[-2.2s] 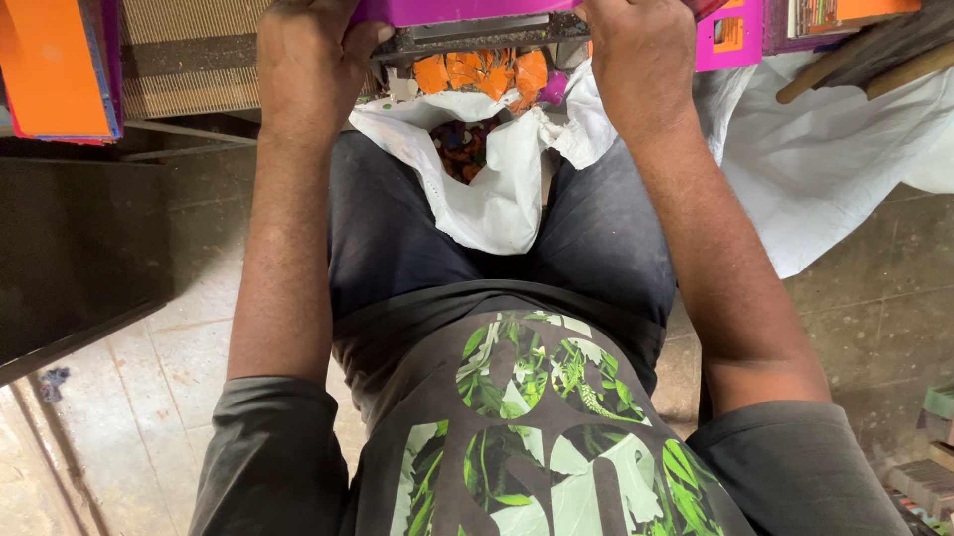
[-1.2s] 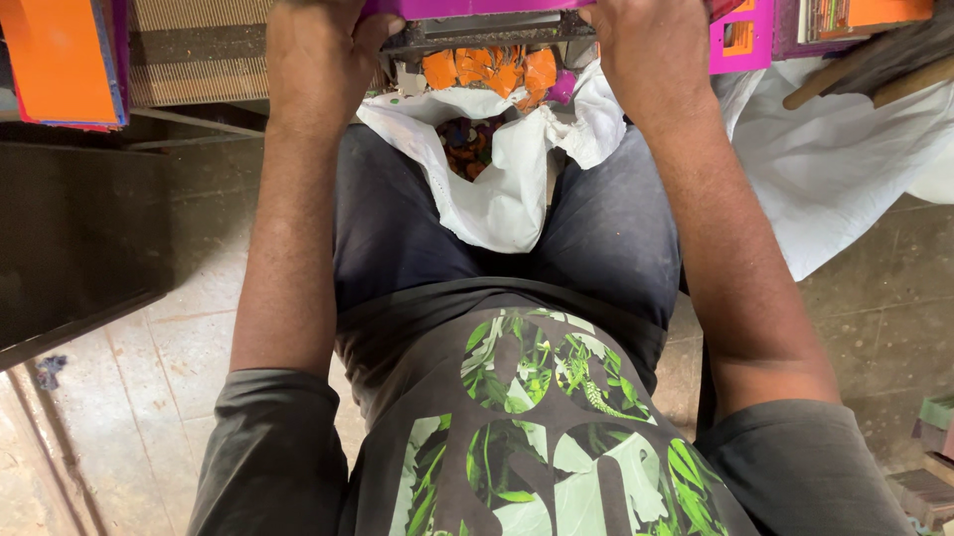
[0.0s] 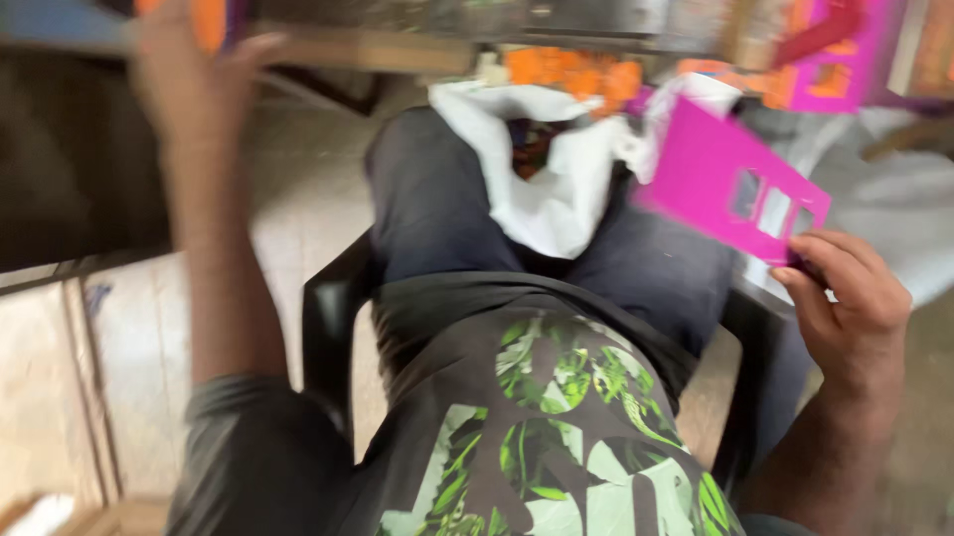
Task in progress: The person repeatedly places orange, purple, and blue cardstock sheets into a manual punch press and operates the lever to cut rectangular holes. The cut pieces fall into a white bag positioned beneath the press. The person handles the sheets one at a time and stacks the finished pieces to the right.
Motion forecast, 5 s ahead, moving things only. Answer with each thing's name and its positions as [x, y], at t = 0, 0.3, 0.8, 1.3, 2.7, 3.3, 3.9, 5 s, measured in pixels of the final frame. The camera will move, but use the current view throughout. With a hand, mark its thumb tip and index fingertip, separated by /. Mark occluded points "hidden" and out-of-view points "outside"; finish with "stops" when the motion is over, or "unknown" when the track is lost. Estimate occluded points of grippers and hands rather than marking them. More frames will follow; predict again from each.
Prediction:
purple cardstock sheet: [730, 182] [953, 136] [833, 68] [850, 80] stops
orange cardstock sheet: [197, 21] outside outside [414, 85] [615, 47] [607, 7] [596, 11] [586, 13]
left hand: [266, 57]/[209, 30] [190, 59]/[157, 58] [194, 100]/[129, 94] [294, 205]/[247, 139] [468, 86]/[462, 43] [484, 23]/outside stops
right hand: [770, 256]/[790, 232] [839, 211]/[851, 198] [785, 55]/[800, 58] unknown

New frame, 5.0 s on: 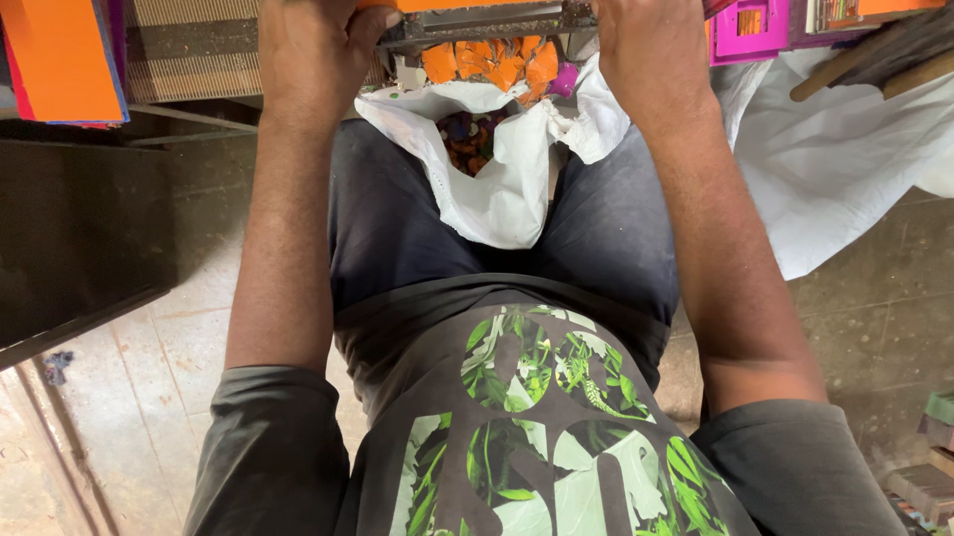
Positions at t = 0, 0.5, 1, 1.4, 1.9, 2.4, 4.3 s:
orange cardstock sheet: [477, 4] [474, 11] [489, 57] [778, 132] [723, 45] [773, 39] [773, 39]
orange cardstock sheet: [64, 60] [64, 60] [64, 60] [87, 38] [70, 59] [319, 109] [499, 4]
left hand: [393, 19]/outside [389, 26]/[374, 5] [411, 78]/[391, 41] [137, 86]/[61, 68] [106, 155]/[54, 147] [245, 230]/[183, 180] [399, 18]/outside
right hand: [612, 10]/[610, 4] [611, 9]/[609, 9] [624, 68]/[614, 50] [776, 239]/[791, 219] [717, 32]/[735, 35] unknown

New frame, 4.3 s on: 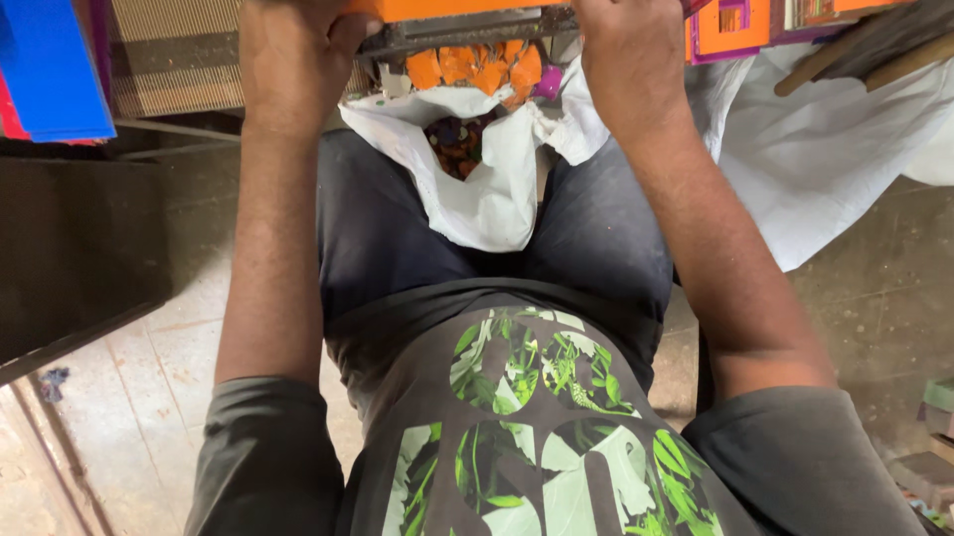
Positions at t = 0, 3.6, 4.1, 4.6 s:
orange cardstock sheet: [459, 9] [824, 128] [789, 85] [757, 46]
blue cardstock sheet: [54, 70] hidden [81, 52] [127, 108]

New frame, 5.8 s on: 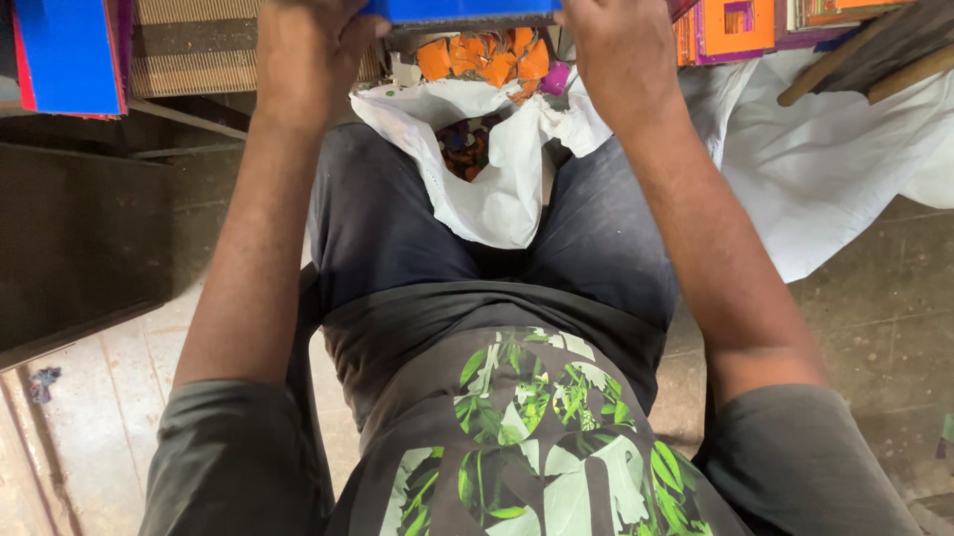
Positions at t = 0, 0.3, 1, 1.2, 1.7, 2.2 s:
blue cardstock sheet: [462, 9] outside outside outside outside hidden
left hand: [381, 27]/[361, 1] [379, 8]/outside [378, 4]/outside [381, 5]/outside [380, 4]/outside outside

